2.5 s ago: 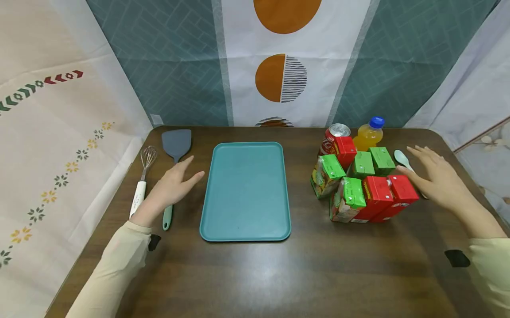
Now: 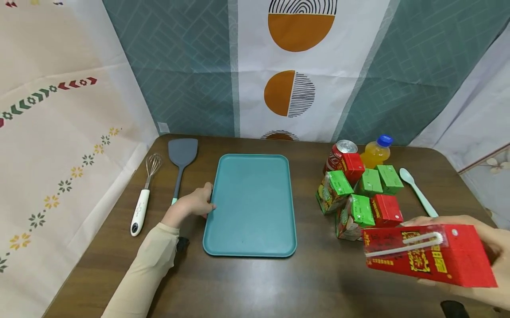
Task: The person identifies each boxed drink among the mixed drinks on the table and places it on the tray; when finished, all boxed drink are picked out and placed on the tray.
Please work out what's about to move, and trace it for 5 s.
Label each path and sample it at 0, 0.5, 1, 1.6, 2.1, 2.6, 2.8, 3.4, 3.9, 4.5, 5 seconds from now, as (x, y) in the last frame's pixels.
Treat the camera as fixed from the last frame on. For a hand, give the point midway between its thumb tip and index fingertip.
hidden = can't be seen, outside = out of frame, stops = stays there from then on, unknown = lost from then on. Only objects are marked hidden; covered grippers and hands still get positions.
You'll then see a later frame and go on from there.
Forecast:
red drink carton: (429, 254) (288, 213) (251, 171) (232, 157) stops
green chrysanthemum tea carton: (390, 179) (390, 179) (390, 179) (390, 179) (390, 179) (390, 179) (390, 179) (390, 179) (390, 179) (390, 178) (417, 175)
right hand: (433, 247) (287, 209) (248, 165) (231, 150) (236, 159) (281, 186) (323, 190) (393, 173) (385, 176) (384, 180) (421, 175)

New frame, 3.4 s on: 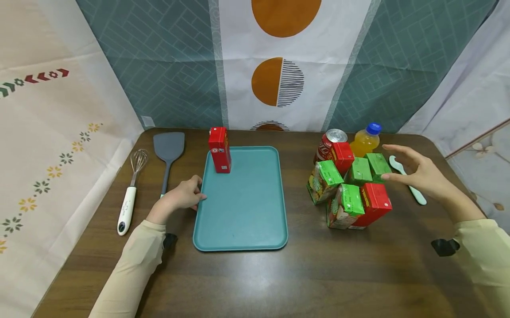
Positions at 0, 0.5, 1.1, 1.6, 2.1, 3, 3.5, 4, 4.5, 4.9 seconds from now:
green chrysanthemum tea carton: (379, 166) (379, 166) (379, 168) (406, 164) (410, 150) (275, 163) (248, 162) (241, 155) stops
right hand: (383, 162) (375, 166) (373, 170) (410, 163) (418, 156) (273, 159) (245, 156) (236, 147) stops

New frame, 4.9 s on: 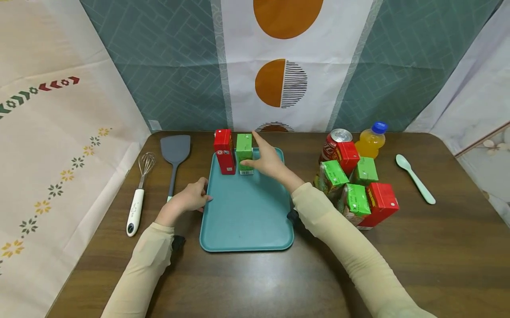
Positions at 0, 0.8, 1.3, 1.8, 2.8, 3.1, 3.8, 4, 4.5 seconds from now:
red drink carton: (381, 204) (381, 204) (381, 204) (380, 202) (386, 209) (401, 205) (367, 164) (334, 157) (281, 158)
right hand: (244, 145) (303, 178) (365, 188) (378, 198) (390, 203) (407, 195) (378, 151) (343, 144) (279, 145)

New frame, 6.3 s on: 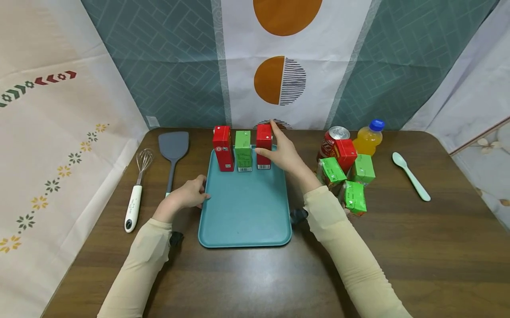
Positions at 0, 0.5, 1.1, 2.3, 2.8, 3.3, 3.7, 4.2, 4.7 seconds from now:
green juice carton with fruit picture: (355, 198) (355, 198) (355, 198) (347, 204) (339, 203) (298, 189) (266, 175) (231, 175) (222, 177)
right hand: (262, 132) (282, 148) (338, 181) (345, 202) (336, 203) (292, 187) (259, 169) (225, 167) (215, 171)

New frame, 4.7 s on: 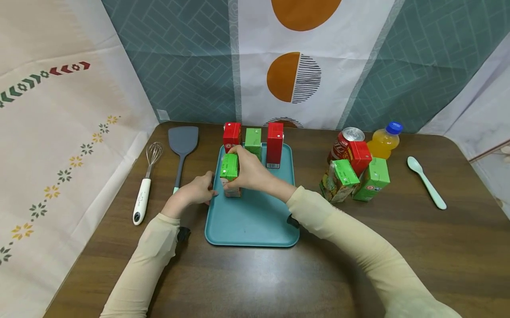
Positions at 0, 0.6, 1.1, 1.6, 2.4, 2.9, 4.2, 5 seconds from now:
green chrysanthemum tea carton: (372, 178) (372, 178) (372, 178) (372, 178) (372, 178) (380, 178) (372, 209) (287, 191)
right hand: (224, 168) (229, 168) (272, 178) (337, 189) (380, 175) (371, 175) (367, 203) (281, 185)

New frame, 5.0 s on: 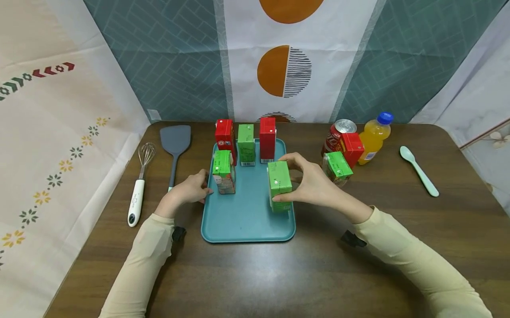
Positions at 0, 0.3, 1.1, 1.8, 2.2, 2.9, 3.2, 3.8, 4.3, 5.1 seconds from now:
green chrysanthemum tea carton: (280, 185) (260, 174) (247, 170) stops
green juice carton with fruit picture: (337, 168) (337, 168) (337, 168) (337, 168) (337, 168) (337, 168) (330, 176) (331, 180) (309, 175) (272, 172)
right hand: (274, 180) (255, 168) (243, 165) (256, 162) (285, 167) (326, 169) (326, 170) (327, 178) (305, 169) (266, 166)

